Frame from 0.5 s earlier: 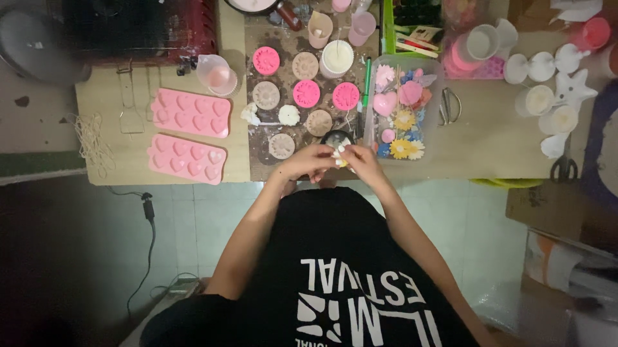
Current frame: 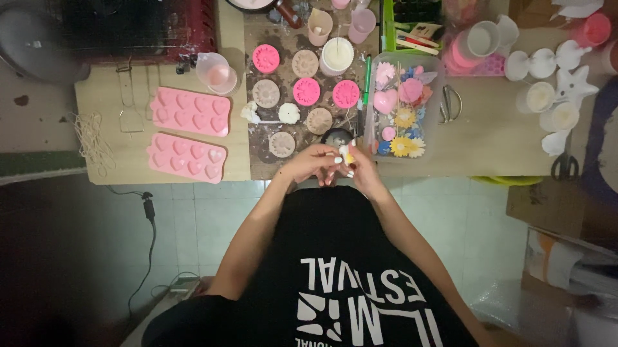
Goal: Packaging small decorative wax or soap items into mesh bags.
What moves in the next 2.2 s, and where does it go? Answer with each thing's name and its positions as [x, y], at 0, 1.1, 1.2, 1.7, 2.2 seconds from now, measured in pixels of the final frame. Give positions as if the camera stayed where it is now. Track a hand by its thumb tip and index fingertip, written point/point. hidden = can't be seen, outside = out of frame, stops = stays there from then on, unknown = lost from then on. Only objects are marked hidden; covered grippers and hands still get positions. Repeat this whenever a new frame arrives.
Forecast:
white and yellow wax flower: [346, 154] [350, 146] [349, 146] [344, 152] [335, 145]
left hand: [338, 160]/[339, 169] [348, 148]/[345, 161] [346, 148]/[345, 160] [344, 158]/[335, 171] [323, 136]/[321, 145]
right hand: [350, 147]/[340, 156] [356, 143]/[349, 153] [358, 142]/[352, 149] [351, 143]/[348, 157] [345, 145]/[348, 150]

